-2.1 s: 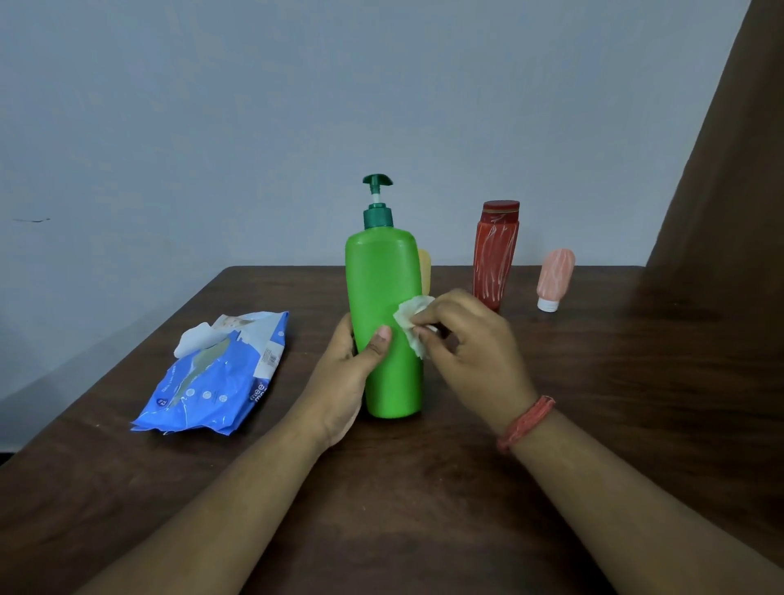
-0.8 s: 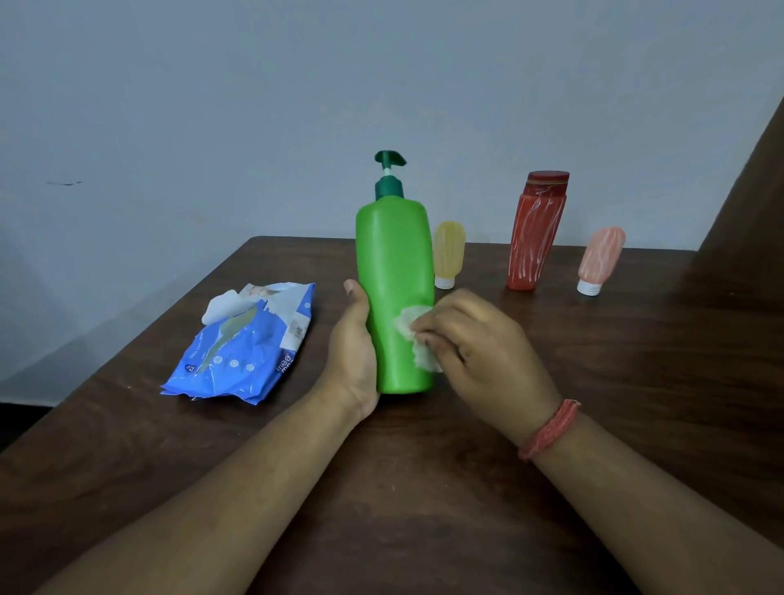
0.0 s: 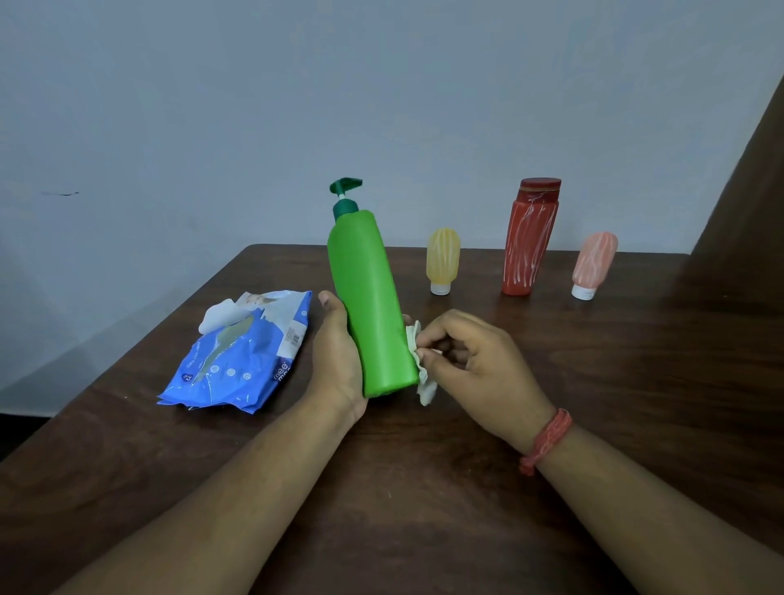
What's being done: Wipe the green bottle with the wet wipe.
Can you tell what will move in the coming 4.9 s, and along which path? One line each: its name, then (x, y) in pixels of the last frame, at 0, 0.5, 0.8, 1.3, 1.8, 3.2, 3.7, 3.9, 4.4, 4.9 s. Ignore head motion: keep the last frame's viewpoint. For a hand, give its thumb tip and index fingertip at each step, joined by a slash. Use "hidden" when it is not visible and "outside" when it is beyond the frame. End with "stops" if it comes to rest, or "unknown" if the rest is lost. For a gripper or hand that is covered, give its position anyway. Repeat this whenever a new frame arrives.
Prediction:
green pump bottle: (369, 294) (373, 294) (394, 282) (396, 285) (382, 286) (410, 290) (425, 297) (432, 300) (447, 304) (462, 306)
white wet wipe: (421, 362) (411, 366) (407, 358) (407, 356) (412, 356) (436, 312) (444, 305) (465, 290) (482, 268) (503, 254)
left hand: (325, 289)/(390, 308) (405, 292)/(375, 285) (377, 284)/(383, 297) (403, 315)/(401, 304) (385, 306)/(393, 305) (403, 320)/(415, 307) (421, 330)/(426, 311) (425, 335)/(430, 314) (442, 343)/(441, 314) (458, 350)/(455, 309)
right hand: (423, 350)/(420, 348) (411, 353)/(408, 352) (412, 354)/(408, 351) (411, 358)/(405, 354) (415, 355)/(410, 351) (444, 317)/(438, 309) (459, 303)/(454, 295) (473, 291)/(469, 283) (505, 262)/(498, 255) (520, 249)/(515, 239)

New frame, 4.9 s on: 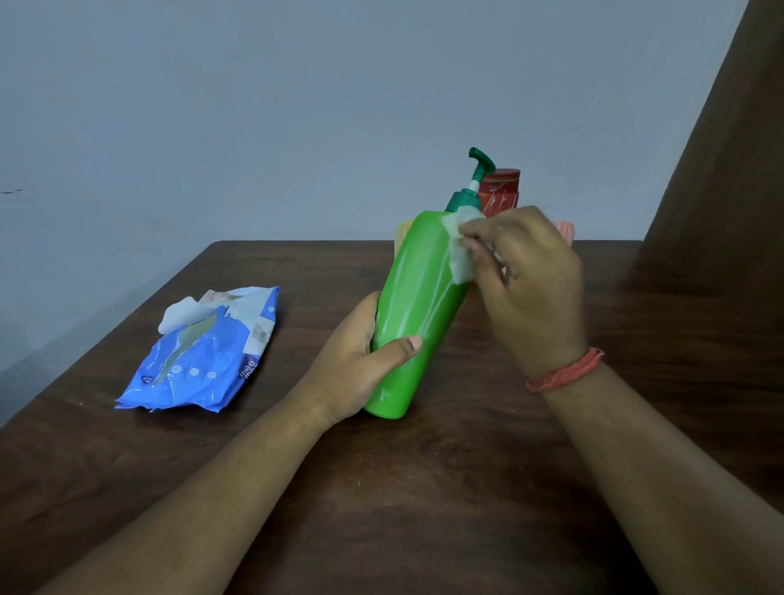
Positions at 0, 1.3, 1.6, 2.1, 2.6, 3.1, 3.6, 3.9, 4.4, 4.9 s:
green pump bottle: (424, 294) (420, 289) (440, 291) (444, 293) (425, 290) (409, 290) (404, 289) (405, 287) (396, 287) (391, 287)
white wet wipe: (461, 242) (477, 247) (492, 215) (475, 220) (453, 237) (428, 272) (413, 287) (422, 279) (413, 294) (390, 322)
left hand: (421, 337)/(417, 298) (413, 335)/(406, 302) (427, 342)/(417, 300) (433, 348)/(426, 309) (420, 337)/(406, 300) (407, 333)/(398, 302) (404, 329)/(397, 297) (403, 328)/(396, 298) (396, 322)/(390, 297) (377, 300)/(384, 304)
right hand: (477, 236)/(472, 227) (487, 223)/(483, 220) (510, 203)/(505, 201) (498, 215)/(485, 200) (468, 241)/(461, 230) (447, 272)/(438, 265) (433, 286)/(427, 281) (436, 284)/(430, 277) (422, 300)/(420, 297) (402, 323)/(398, 321)

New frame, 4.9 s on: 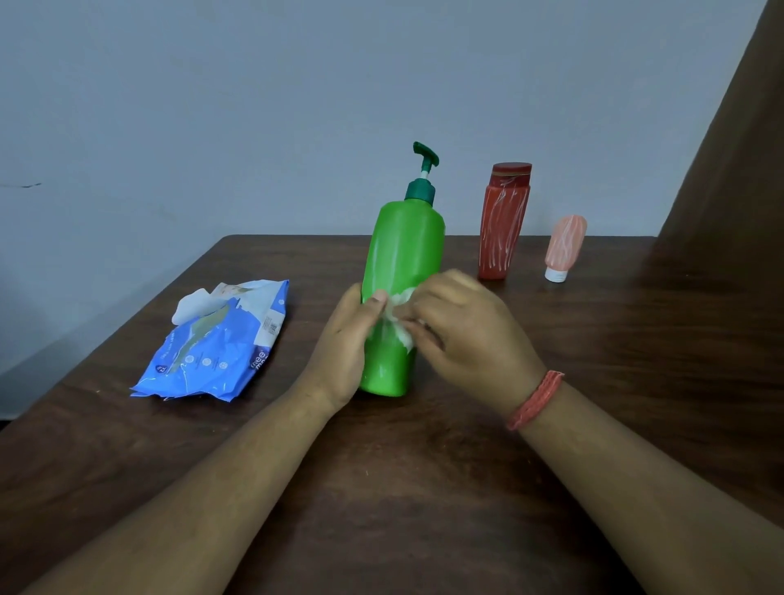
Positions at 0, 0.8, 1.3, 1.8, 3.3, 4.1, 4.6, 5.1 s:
green pump bottle: (401, 281) (389, 281) (380, 287) (363, 280) (395, 273) (393, 271) (403, 273) (415, 275)
white wet wipe: (399, 315) (394, 325) (400, 328) (391, 343) (396, 302) (416, 313) (430, 293) (427, 275)
left hand: (386, 294)/(393, 298) (353, 269)/(394, 282) (349, 278)/(398, 288) (339, 269)/(371, 288) (401, 303)/(379, 268) (397, 319)/(379, 281) (402, 328)/(389, 287) (421, 339)/(400, 283)
right hand: (411, 316)/(407, 314) (399, 329)/(393, 326) (403, 327)/(399, 323) (391, 343)/(388, 338) (404, 302)/(400, 298) (416, 306)/(416, 299) (430, 285)/(428, 282) (430, 266)/(428, 265)

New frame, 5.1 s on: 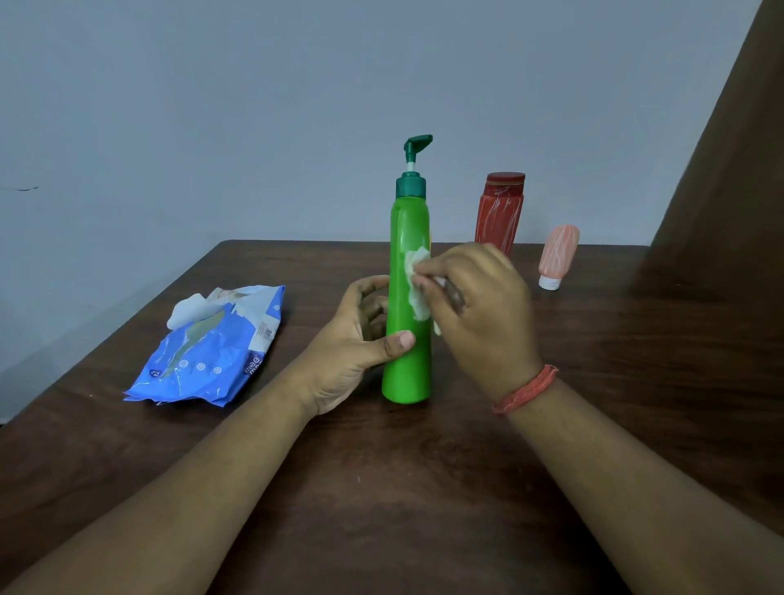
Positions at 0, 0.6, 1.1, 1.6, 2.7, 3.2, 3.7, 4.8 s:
green pump bottle: (409, 282) (411, 284) (420, 282) (412, 279) (415, 293) (428, 298) (433, 299) (411, 293)
white wet wipe: (420, 282) (395, 297) (408, 295) (423, 268) (436, 273) (433, 260) (450, 241) (428, 278)
left hand: (414, 345)/(395, 290) (421, 352)/(401, 288) (439, 343)/(390, 266) (430, 340)/(382, 268) (414, 333)/(407, 316) (417, 341)/(414, 322) (426, 346)/(420, 322) (408, 329)/(410, 311)
right hand: (423, 274)/(422, 272) (407, 306)/(403, 298) (430, 324)/(417, 299) (440, 279)/(425, 263) (441, 268)/(434, 253) (445, 258)/(439, 244) (462, 239)/(457, 219) (436, 277)/(428, 268)

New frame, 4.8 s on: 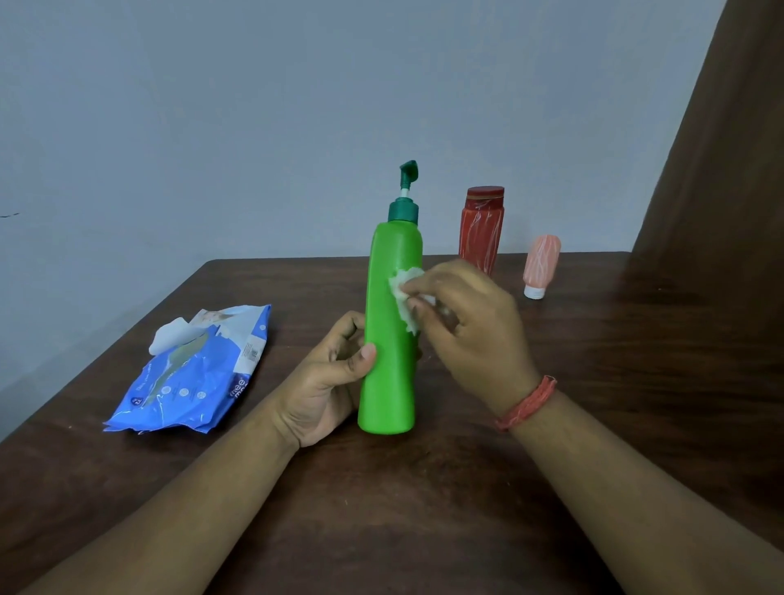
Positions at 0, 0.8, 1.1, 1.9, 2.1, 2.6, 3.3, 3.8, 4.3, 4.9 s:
green pump bottle: (393, 310) (369, 290) (386, 296) (352, 290) (356, 288) (347, 286) (391, 296) (388, 298) (362, 287) (309, 310)
white wet wipe: (409, 296) (392, 319) (387, 310) (386, 369) (377, 374) (367, 368) (435, 281) (433, 287) (394, 384) (379, 352)
left hand: (390, 348)/(393, 329) (367, 327)/(375, 305) (381, 346)/(377, 319) (355, 324)/(353, 309) (345, 317)/(361, 312) (339, 312)/(346, 313) (366, 333)/(373, 309) (370, 337)/(375, 307) (354, 318)/(356, 304) (307, 307)/(316, 306)
right hand: (417, 294)/(409, 285) (398, 322)/(387, 311) (394, 309)/(386, 298) (389, 374)/(387, 372) (384, 376)/(378, 374) (373, 375)/(367, 374) (449, 270)/(442, 265) (443, 274)/(438, 269) (389, 380)/(387, 379) (388, 350)/(388, 352)

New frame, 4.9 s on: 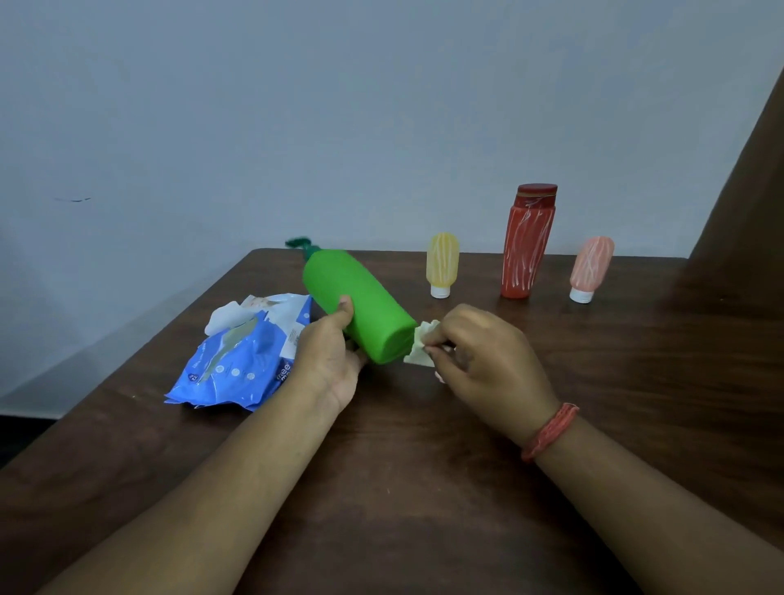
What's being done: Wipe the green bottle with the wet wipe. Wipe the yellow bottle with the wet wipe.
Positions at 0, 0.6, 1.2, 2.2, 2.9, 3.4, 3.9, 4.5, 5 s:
green pump bottle: (354, 301) (371, 304) (354, 258) (377, 240) (380, 227) (370, 225) stops
white wet wipe: (424, 346) (427, 322) (451, 335) (443, 349) (440, 340) (439, 340) (462, 328) (495, 320) (496, 320)
left hand: (352, 298)/(360, 298) (372, 295)/(382, 301) (362, 294)/(360, 280) (369, 279)/(367, 255) (368, 264)/(372, 245) (360, 263)/(365, 242) (410, 298)/(401, 285) (447, 286)/(426, 271) (449, 300)/(428, 278)
right hand: (433, 345)/(433, 346) (438, 318)/(436, 325) (462, 328)/(463, 330) (451, 343)/(452, 345) (449, 336)/(449, 338) (446, 337)/(446, 339) (471, 316)/(474, 319) (505, 304)/(505, 304) (506, 304)/(506, 302)

